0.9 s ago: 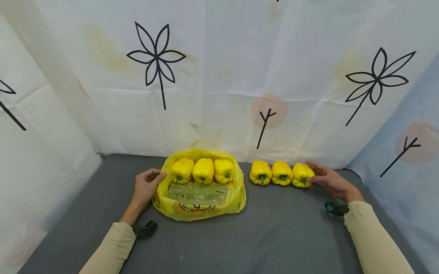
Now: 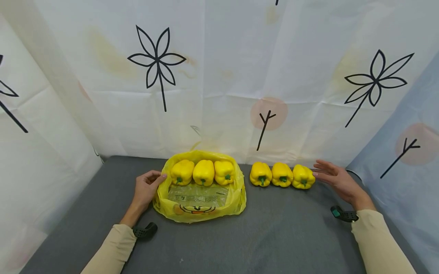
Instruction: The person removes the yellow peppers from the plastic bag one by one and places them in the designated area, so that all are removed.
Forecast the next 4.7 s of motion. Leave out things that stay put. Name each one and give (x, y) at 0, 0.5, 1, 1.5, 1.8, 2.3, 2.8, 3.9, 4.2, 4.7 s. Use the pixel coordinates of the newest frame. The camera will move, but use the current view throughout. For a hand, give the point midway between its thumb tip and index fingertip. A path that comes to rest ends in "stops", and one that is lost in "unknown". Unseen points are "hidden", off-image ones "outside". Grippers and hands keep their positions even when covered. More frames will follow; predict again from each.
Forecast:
right hand: (315, 167) (319, 166) (313, 167) (306, 165) (298, 165) (280, 165) (262, 163) (230, 162) (227, 162) (224, 163)

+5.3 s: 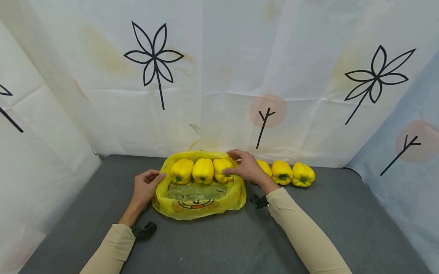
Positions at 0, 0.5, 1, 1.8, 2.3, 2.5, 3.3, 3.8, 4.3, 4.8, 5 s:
yellow bell pepper: (224, 170) (224, 170) (223, 170) (223, 172) (223, 173) (223, 173) (225, 168) (231, 166) (242, 169) (253, 176) (255, 178)
right hand: (223, 163) (222, 164) (222, 165) (221, 168) (221, 169) (221, 169) (222, 165) (229, 162) (240, 166) (250, 172) (253, 174)

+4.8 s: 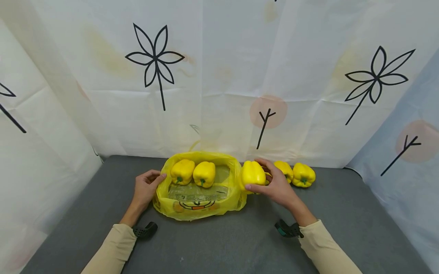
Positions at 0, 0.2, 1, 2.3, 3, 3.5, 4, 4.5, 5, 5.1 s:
yellow bell pepper: (253, 176) (256, 178) (264, 190) (264, 195) stops
right hand: (250, 172) (253, 174) (263, 184) (262, 190) stops

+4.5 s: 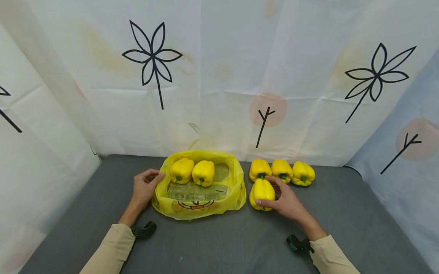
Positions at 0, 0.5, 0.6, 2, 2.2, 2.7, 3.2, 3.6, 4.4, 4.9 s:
right hand: (261, 189) (263, 187) (263, 187) (254, 171) (246, 168) (229, 163) (215, 162) (212, 161) (204, 158) (203, 163)

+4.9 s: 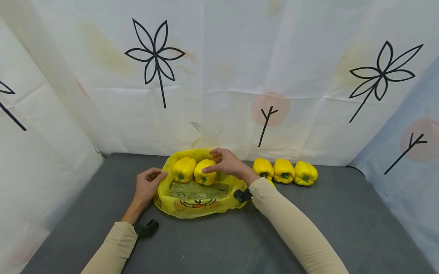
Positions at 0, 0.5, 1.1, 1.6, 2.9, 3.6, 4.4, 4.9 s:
yellow bell pepper: (205, 172) (205, 172) (205, 172) (205, 172) (208, 170) (214, 174) (225, 178) (235, 179)
right hand: (205, 162) (204, 164) (203, 166) (203, 168) (206, 168) (212, 173) (225, 176) (235, 176)

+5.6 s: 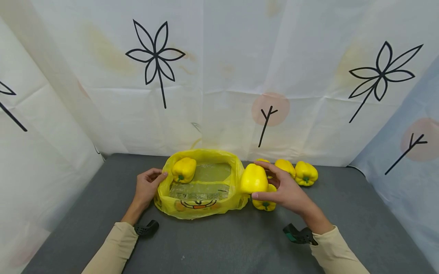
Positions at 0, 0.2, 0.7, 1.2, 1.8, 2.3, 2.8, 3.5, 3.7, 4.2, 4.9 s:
yellow bell pepper: (254, 180) (259, 180) (273, 180) (290, 180) (298, 183) (298, 187) (296, 192) (291, 195) stops
right hand: (253, 178) (258, 178) (273, 177) (290, 176) (300, 178) (301, 183) (297, 187) (292, 190) stops

